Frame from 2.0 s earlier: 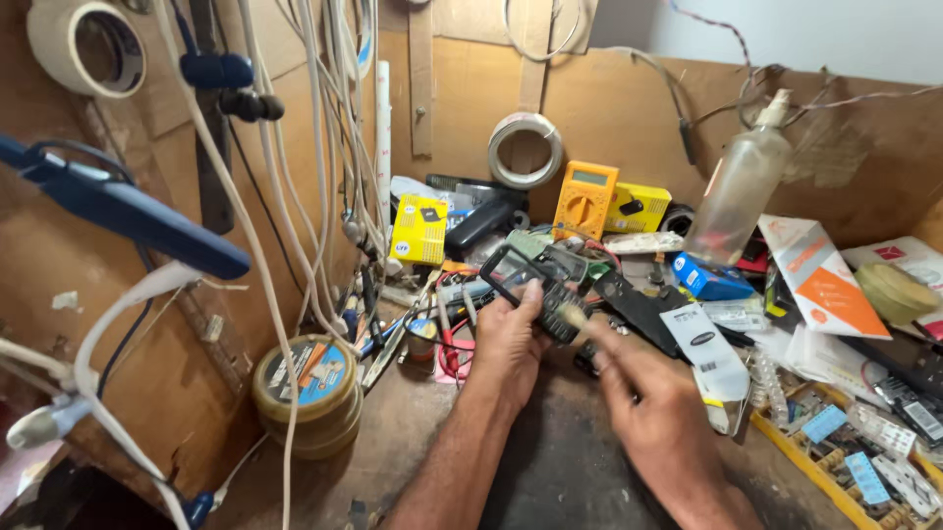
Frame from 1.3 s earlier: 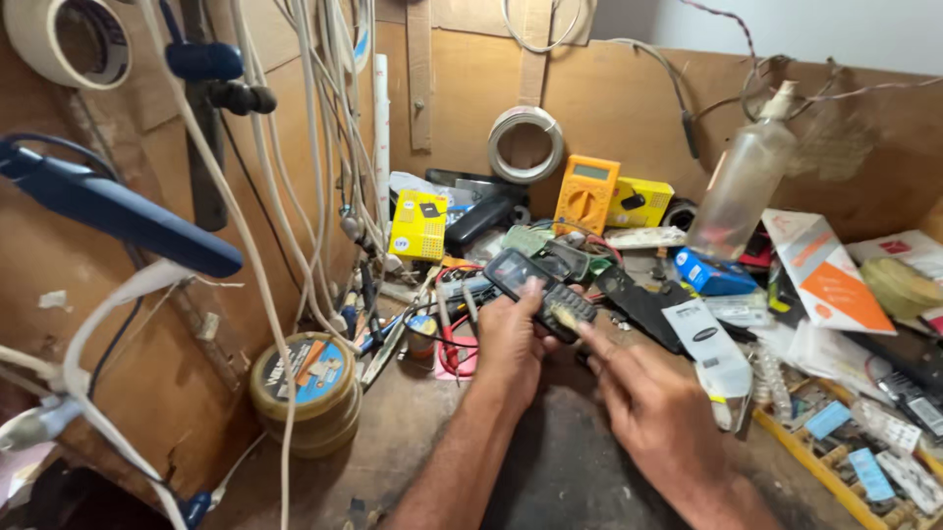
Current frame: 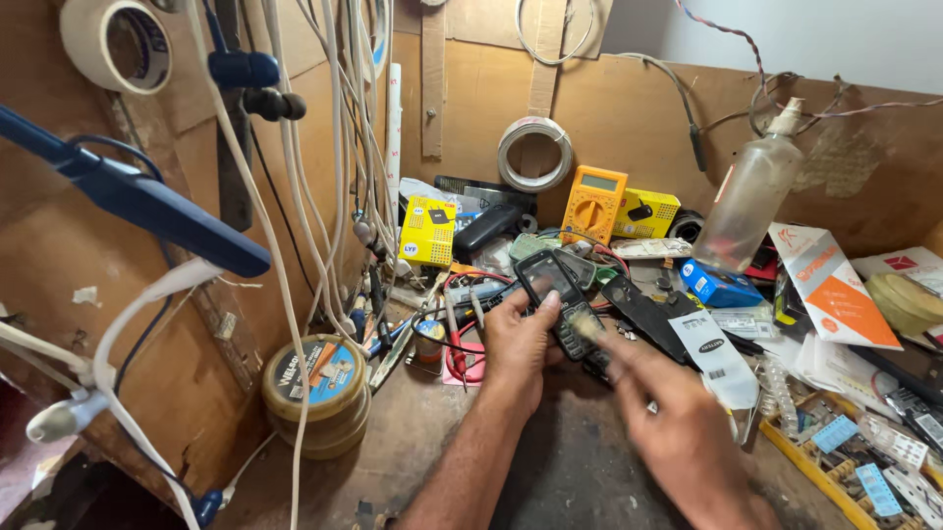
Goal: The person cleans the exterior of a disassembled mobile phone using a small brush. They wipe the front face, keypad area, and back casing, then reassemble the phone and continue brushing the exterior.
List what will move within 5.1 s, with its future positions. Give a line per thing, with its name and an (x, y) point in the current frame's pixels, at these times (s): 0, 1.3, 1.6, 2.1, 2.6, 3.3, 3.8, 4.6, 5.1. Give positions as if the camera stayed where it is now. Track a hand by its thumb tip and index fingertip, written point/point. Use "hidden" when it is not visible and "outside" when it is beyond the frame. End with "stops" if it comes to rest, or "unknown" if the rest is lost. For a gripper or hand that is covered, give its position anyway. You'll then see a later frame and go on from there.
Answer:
black phone front casing with keypad: (560, 303) (562, 308) (549, 297) (549, 300) (561, 303) (557, 307) (566, 317) (577, 334) (575, 329)
small brush with patterned handle: (619, 361) (629, 360) (611, 373) (641, 354) (619, 358) (602, 392) (616, 388) (618, 382) (614, 393)
left hand: (555, 296)/(558, 283) (539, 290)/(556, 284) (525, 278)/(536, 298) (524, 281)/(535, 297) (551, 292)/(558, 289) (547, 284)/(561, 289) (554, 287)/(566, 297) (566, 302)/(581, 313) (561, 297)/(576, 313)
right hand: (615, 374)/(610, 335) (624, 369)/(619, 330) (608, 392)/(600, 351) (638, 357)/(640, 329) (613, 369)/(611, 333) (600, 411)/(583, 365) (609, 404)/(598, 360) (609, 391)/(596, 351) (610, 410)/(596, 366)

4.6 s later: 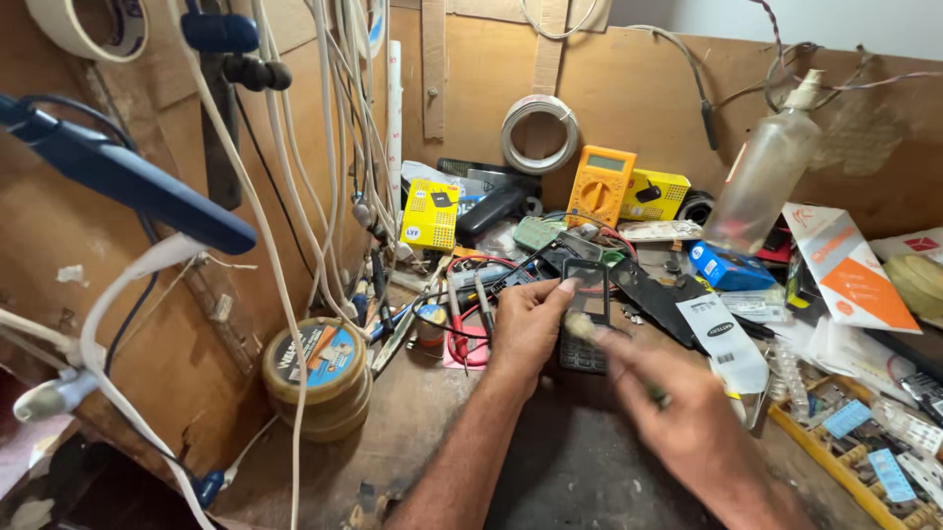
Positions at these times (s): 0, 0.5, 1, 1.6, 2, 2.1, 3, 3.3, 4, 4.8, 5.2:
black phone front casing with keypad: (584, 317) (581, 311) (595, 321) (600, 315) (624, 320) (629, 323) (628, 335) (636, 336) (640, 333) (619, 341) (632, 334)
small brush with patterned handle: (625, 365) (620, 376) (671, 331) (715, 347) hidden hidden hidden hidden hidden hidden hidden
left hand: (572, 284)/(588, 296) (567, 279)/(582, 295) (578, 287)/(597, 290) (589, 298)/(605, 289) (621, 323)/(627, 294) (624, 326)/(629, 298) (626, 317)/(634, 305) (627, 329)/(639, 304) (630, 331)/(647, 296) (619, 307)/(621, 316) (620, 335)/(639, 306)
right hand: (615, 374)/(603, 333) (616, 393)/(603, 349) (662, 336)/(659, 305) (730, 341)/(751, 321) (638, 299)/(635, 307) (653, 283)/(642, 303) (649, 312)/(635, 314) (657, 306)/(640, 308) (666, 308)/(649, 306) (636, 317)/(631, 318) (650, 318)/(638, 307)

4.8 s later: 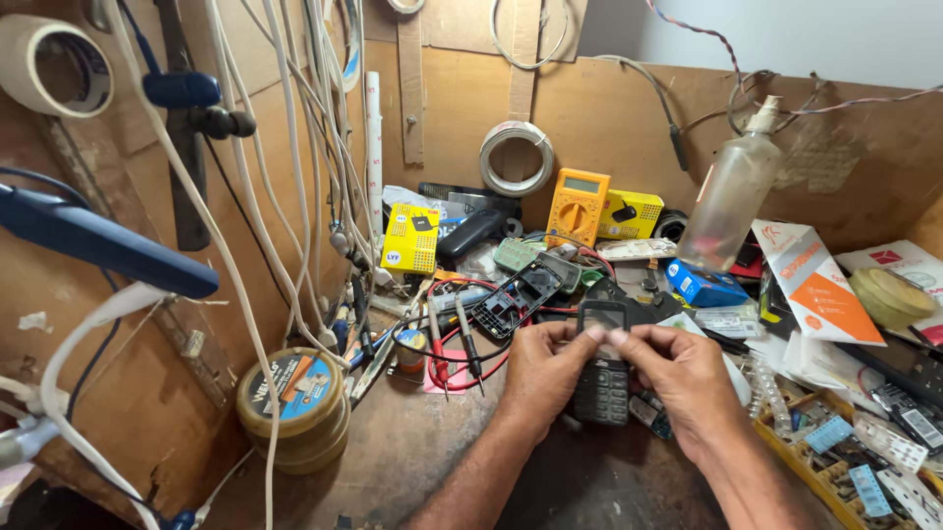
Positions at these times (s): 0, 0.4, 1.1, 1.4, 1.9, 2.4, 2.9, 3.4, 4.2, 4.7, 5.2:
black phone front casing with keypad: (603, 364) (615, 356) (601, 363) (586, 371) (607, 356) (626, 343) (624, 347) (623, 347) (599, 362) (596, 369) (602, 326)
left hand: (600, 330)/(603, 339) (602, 359)/(620, 328) (604, 335)/(604, 320) (560, 297)/(579, 328) (555, 306)/(580, 312) (597, 336)/(615, 320) (598, 341)/(609, 324) (600, 345)/(613, 323) (574, 305)/(586, 336) (567, 299)/(582, 331) (592, 308)/(604, 290)
right hand: (618, 339)/(614, 340) (631, 340)/(620, 329) (616, 349)/(604, 336) (600, 357)/(587, 346) (625, 340)/(612, 327) (646, 328)/(634, 317) (642, 330)/(630, 320) (640, 330)/(629, 320) (622, 344)/(603, 338) (597, 351)/(580, 353) (622, 325)/(592, 332)

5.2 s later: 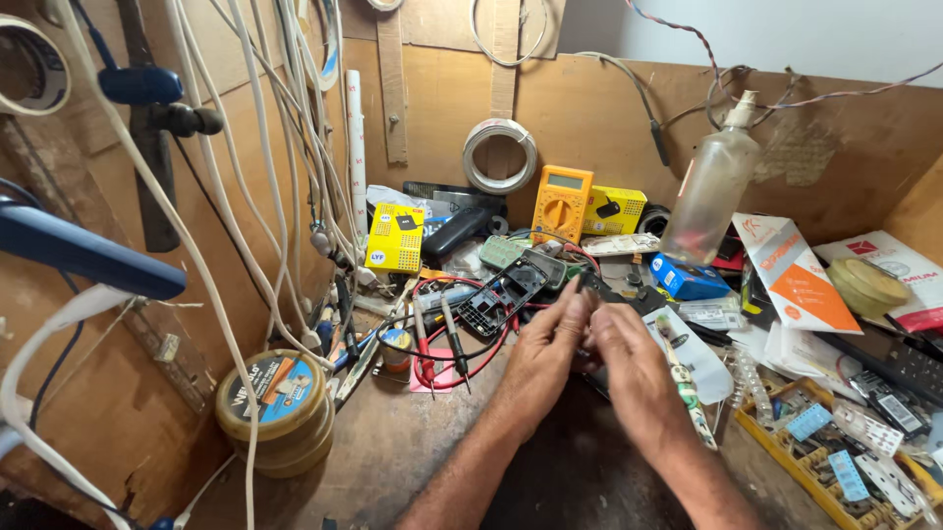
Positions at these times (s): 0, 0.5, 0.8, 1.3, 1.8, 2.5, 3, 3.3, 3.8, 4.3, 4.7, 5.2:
black phone front casing with keypad: (585, 321) (561, 316) (554, 334) (545, 307) (551, 308) (527, 322) (526, 324) (527, 326) (527, 328) (514, 333) (526, 321) (519, 322)
phone circuit board: (636, 408) (636, 408) (636, 408) (636, 408) (624, 395) (614, 383) (606, 380) (607, 381) (612, 397) (615, 364) (601, 365) (592, 357)
left hand: (575, 302)/(587, 285) (539, 296)/(579, 286) (518, 293)/(557, 284) (513, 290)/(539, 272) (523, 291)/(552, 285) (487, 290)/(516, 282) (487, 295)/(514, 282) (487, 295)/(518, 283) (489, 295)/(521, 285) (508, 283)/(527, 294) (570, 317)/(565, 306) (564, 314)/(551, 305)
right hand: (604, 319)/(575, 327) (541, 338)/(550, 280) (569, 329)/(559, 294) (533, 359)/(530, 317) (543, 337)/(540, 291) (601, 401)/(634, 370) (602, 393)/(633, 368) (603, 393)/(637, 376) (592, 402)/(637, 381) (614, 352)/(624, 342) (600, 350)/(606, 338) (576, 371)/(606, 334)

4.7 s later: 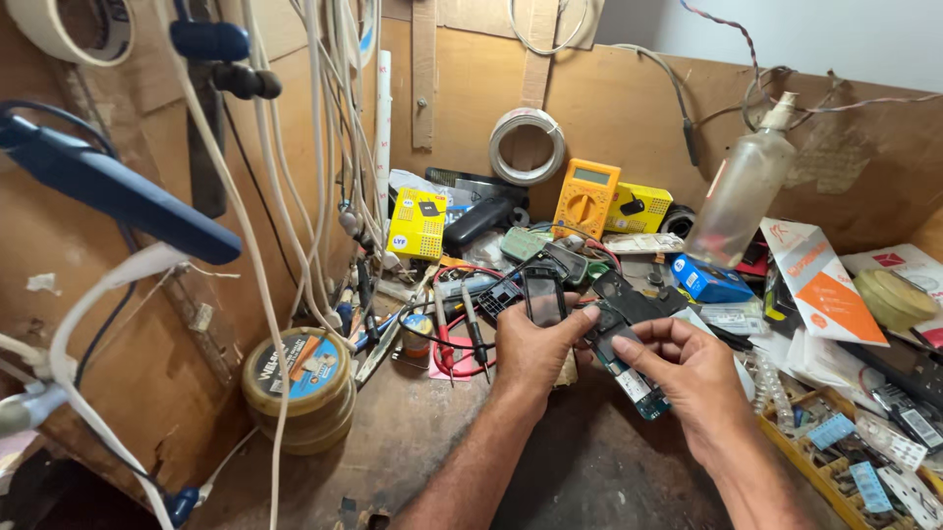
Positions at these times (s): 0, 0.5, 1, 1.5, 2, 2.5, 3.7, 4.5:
black phone front casing with keypad: (548, 314) (541, 314) (549, 330) (575, 342) (580, 351) (576, 344) (560, 337) (611, 375)
phone circuit board: (626, 361) (620, 350) (620, 348) (611, 339) (598, 330) (580, 324) (561, 333) (612, 372)
left hand: (594, 311)/(587, 301) (588, 308)/(574, 299) (509, 277)/(570, 296) (532, 296)/(563, 278) (544, 301)/(562, 275) (541, 299)/(563, 275) (549, 292)/(537, 272) (628, 356)/(599, 281)
right hand: (620, 347)/(626, 335) (597, 366)/(628, 331) (602, 365)/(635, 335) (594, 355)/(630, 329) (580, 341)/(617, 318) (566, 340)/(601, 310) (606, 325)/(593, 331) (629, 316)/(620, 314)

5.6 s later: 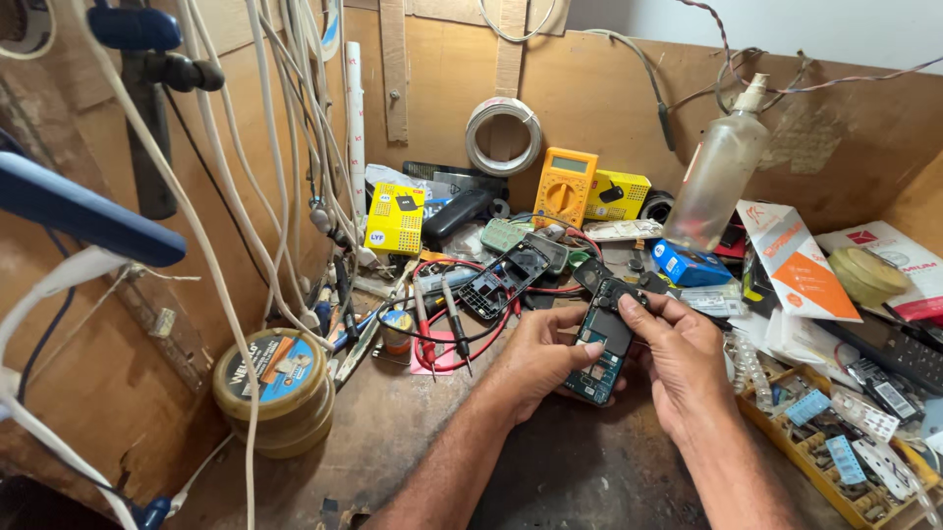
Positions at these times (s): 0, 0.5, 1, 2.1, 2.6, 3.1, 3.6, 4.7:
black phone front casing with keypad: (604, 344) (595, 335) (596, 333) (570, 324) (486, 278) (461, 280) (458, 277) (497, 286)
phone circuit board: (604, 342) (595, 332) (596, 330) (570, 321) (486, 275) (460, 277) (458, 274) (497, 283)
black phone rear housing frame: (502, 281) (502, 281) (502, 281) (502, 281) (502, 281) (502, 281) (519, 274) (577, 302)
left hand: (606, 347)/(618, 319) (595, 334)/(602, 309) (590, 326)/(600, 306) (575, 322)/(579, 300) (513, 266)/(493, 258) (469, 260)/(469, 267) (467, 264)/(464, 267) (510, 273)/(506, 274)
right hand: (628, 301)/(624, 300) (604, 321)/(609, 307) (605, 318)/(608, 304) (630, 306)/(635, 304) (607, 317)/(610, 318) (527, 299)/(532, 320) (521, 292)/(529, 309) (596, 309)/(598, 316)

